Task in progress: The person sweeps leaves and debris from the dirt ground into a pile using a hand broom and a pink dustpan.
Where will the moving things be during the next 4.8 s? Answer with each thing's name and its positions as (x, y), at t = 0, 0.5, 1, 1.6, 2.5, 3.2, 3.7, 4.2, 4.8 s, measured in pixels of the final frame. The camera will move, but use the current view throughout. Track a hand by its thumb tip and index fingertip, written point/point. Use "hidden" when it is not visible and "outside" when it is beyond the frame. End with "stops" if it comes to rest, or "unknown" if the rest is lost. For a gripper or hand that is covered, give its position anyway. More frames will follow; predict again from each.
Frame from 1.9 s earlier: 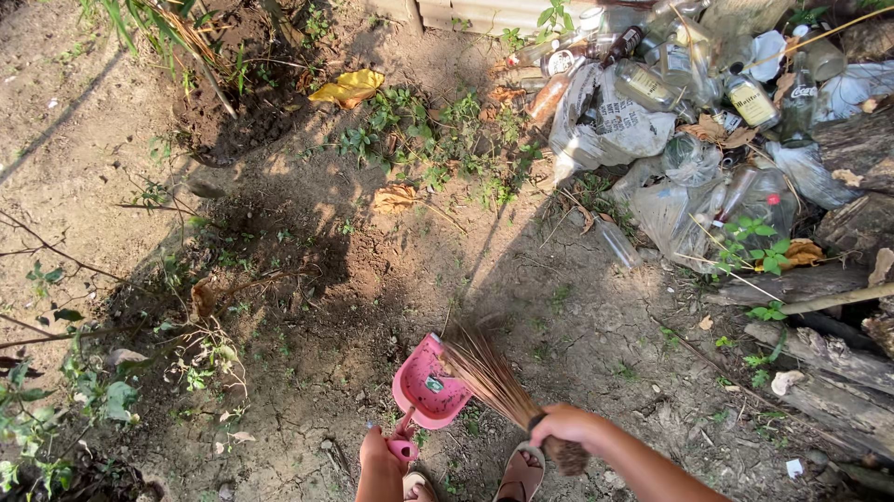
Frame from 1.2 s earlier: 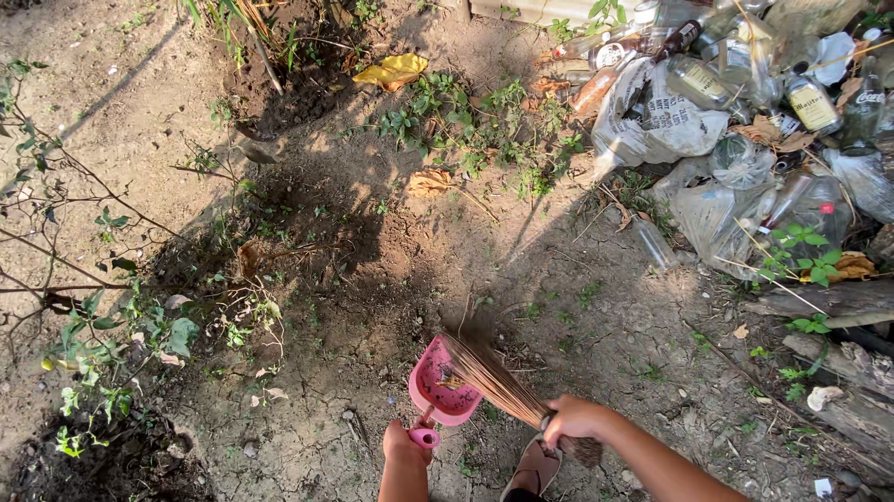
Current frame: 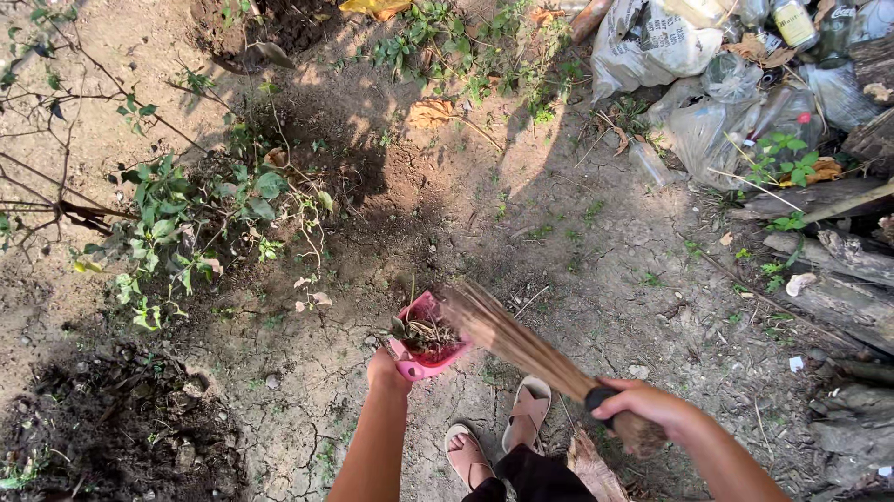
pink long-handled dustpan: (426, 346) (427, 348) (411, 363) (392, 385) (388, 377) (387, 383) (394, 377) (398, 352) (454, 239)
brown stick hand broom: (545, 363) (503, 359) (514, 304) (476, 376) (497, 344) (487, 383) (454, 399) (503, 360) (581, 220)
clump of dry leaves and twigs: (426, 333) (421, 335) (403, 354) (380, 375) (382, 369) (376, 373) (383, 368) (392, 346) (448, 230)
left hand: (383, 348)/(392, 349) (392, 356)/(402, 356) (359, 407)/(370, 413) (350, 414)/(365, 413) (357, 430)/(363, 429) (341, 403)/(355, 399) (359, 386)/(376, 387) (349, 389)/(361, 389) (422, 274)/(434, 272)
right hand: (597, 409)/(593, 384) (506, 394)/(511, 401) (545, 338)/(541, 330) (527, 400)/(516, 390) (546, 372)/(535, 343) (542, 436)/(537, 392) (463, 438)/(470, 443) (536, 397)/(532, 386) (601, 253)/(597, 267)

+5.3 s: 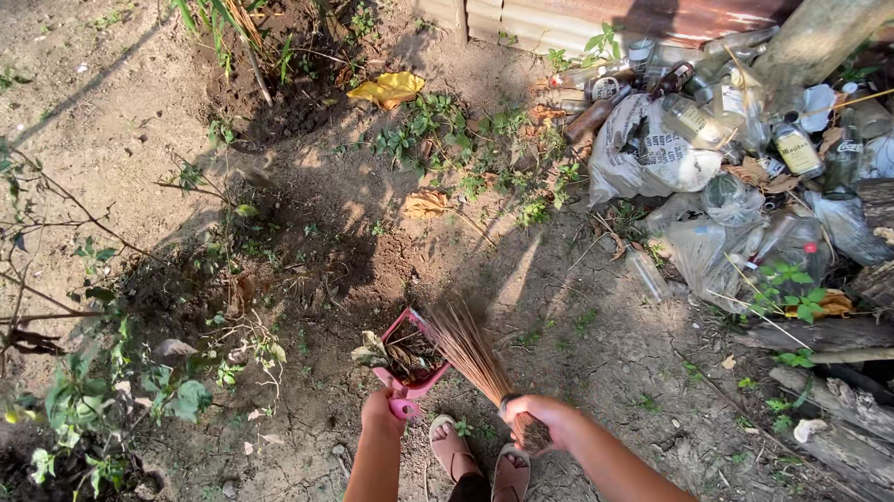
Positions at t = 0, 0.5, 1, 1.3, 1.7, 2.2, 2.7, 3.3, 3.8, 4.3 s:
pink long-handled dustpan: (411, 363) (441, 310) (501, 280) (503, 277) (507, 270) (507, 272) (497, 270) (448, 271) (423, 277) (418, 274)
brown stick hand broom: (485, 372) (591, 315) (631, 249) (641, 264) (628, 246) (626, 242) (633, 236) (541, 228) (466, 232) (504, 212)
dried orange-brown leaf: (426, 205) (426, 205) (426, 205) (426, 205) (426, 205) (426, 205) (426, 205) (426, 205) (400, 241) (411, 224)
clump of dry leaves and twigs: (402, 354) (437, 302) (496, 273) (498, 271) (500, 265) (500, 266) (492, 263) (441, 263) (416, 271) (412, 266)
left hand: (390, 385)/(395, 381) (397, 345)/(403, 346) (470, 312)/(474, 311) (477, 292)/(481, 290) (483, 289)/(483, 288) (478, 288)/(479, 288) (470, 295)/(469, 296) (427, 297)/(431, 296) (408, 306)/(413, 307) (392, 304)/(398, 307)
right hand: (507, 416)/(509, 420) (610, 359)/(607, 353) (622, 269)/(622, 278) (689, 295)/(682, 292) (642, 278)/(637, 275) (638, 272)/(638, 275) (662, 268)/(657, 272) (588, 248)/(583, 237) (509, 250)/(503, 238) (515, 243)/(519, 237)

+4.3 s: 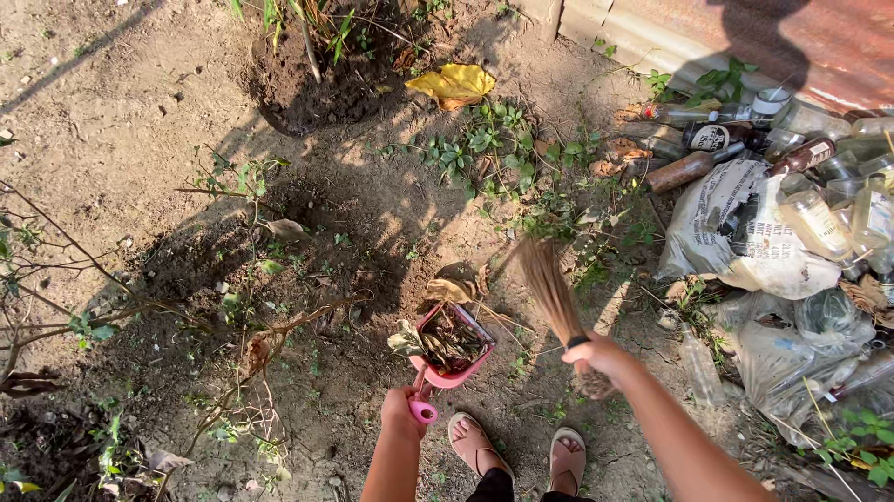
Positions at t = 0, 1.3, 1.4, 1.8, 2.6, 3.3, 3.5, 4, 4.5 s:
pink long-handled dustpan: (448, 351) (416, 480) outside outside outside outside outside outside hidden
brown stick hand broom: (563, 314) (490, 463) (483, 488) outside outside outside outside outside hidden
dried orange-brown leaf: (450, 290) (353, 457) (340, 493) outside outside outside outside outside hidden
clump of dry leaves and twigs: (443, 340) (402, 483) outside outside outside outside outside outside hidden
left hand: (414, 386)/(420, 386) outside outside outside outside outside outside outside outside
right hand: (570, 363)/(573, 345) (567, 482)/(523, 425) outside/(510, 444) outside outside outside outside outside unknown

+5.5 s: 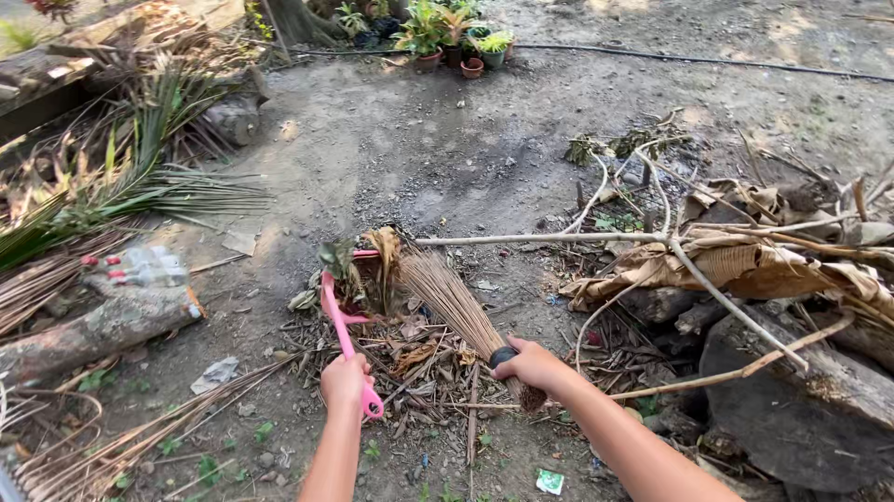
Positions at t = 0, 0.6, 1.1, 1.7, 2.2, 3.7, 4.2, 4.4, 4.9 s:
pink long-handled dustpan: (346, 296) (330, 255) (329, 277) (471, 294) (566, 371) (443, 288) (416, 297) (398, 285) (398, 270)
brown stick hand broom: (469, 319) (459, 314) (460, 335) (551, 397) outside (498, 386) (480, 382) (488, 371) (482, 330)
dried orange-brown leaf: (383, 257) (391, 284) stops
clump of dry leaves and twigs: (353, 276) (354, 315) hidden hidden hidden hidden hidden hidden hidden
left hand: (363, 358)/(366, 362) (343, 354)/(324, 334) (334, 375)/(331, 370) (456, 369)/(453, 371) (554, 447)/(550, 444) (431, 365)/(428, 357) (409, 357)/(406, 356) (395, 352)/(393, 351) (390, 346)/(386, 339)
right hand: (494, 372)/(501, 340) (488, 381)/(499, 351) (487, 388)/(490, 382) (582, 450)/(570, 463) outside (516, 445)/(519, 449) (477, 415)/(483, 410) (521, 424)/(528, 406) (473, 356)/(477, 361)

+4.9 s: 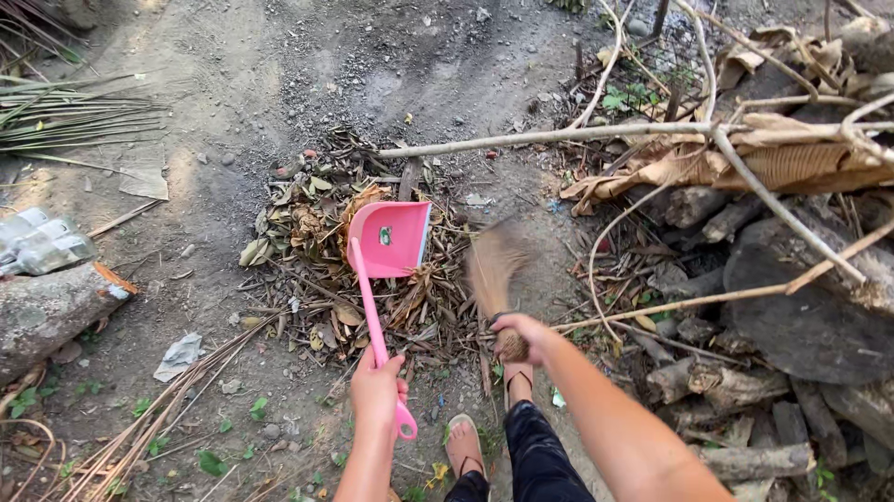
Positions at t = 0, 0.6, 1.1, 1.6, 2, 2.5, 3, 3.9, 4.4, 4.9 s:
pink long-handled dustpan: (384, 248) (382, 215) (372, 176) (364, 172) (345, 157) (321, 107) (298, 53) outside outside outside
brown stick hand broom: (497, 290) (596, 228) (555, 225) (472, 209) (517, 174) (469, 171) (468, 57) (440, 29) outside outside
left hand: (399, 356)/(390, 345) (420, 312)/(413, 309) (419, 276)/(406, 269) (419, 280)/(402, 273) (402, 256)/(384, 248) (367, 204)/(356, 199) (341, 147)/(337, 148) (370, 58)/(365, 63) outside outside
right hand: (493, 326)/(496, 327) (596, 254)/(595, 260) (615, 258)/(604, 239) (512, 239)/(501, 233) (526, 200)/(525, 199) (537, 184)/(519, 175) (492, 86)/(491, 91) (490, 24)/(496, 46) outside outside

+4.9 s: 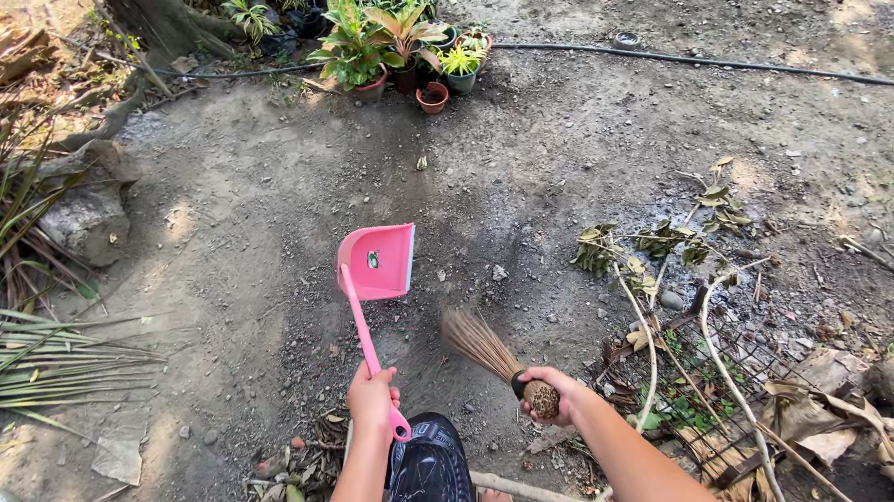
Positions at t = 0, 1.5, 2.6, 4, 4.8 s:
pink long-handled dustpan: (373, 272) (345, 163) (434, 72) outside outside
brown stick hand broom: (497, 358) (498, 200) (536, 146) (475, 78) (522, 68)
left hand: (390, 369)/(389, 365) (337, 224)/(334, 226) (403, 128)/(408, 135) (422, 31)/(423, 40) (464, 20)/(464, 28)
right hand: (522, 377)/(524, 389) (484, 232)/(487, 236) (550, 152)/(551, 163) (489, 78)/(483, 89) (538, 66)/(536, 81)

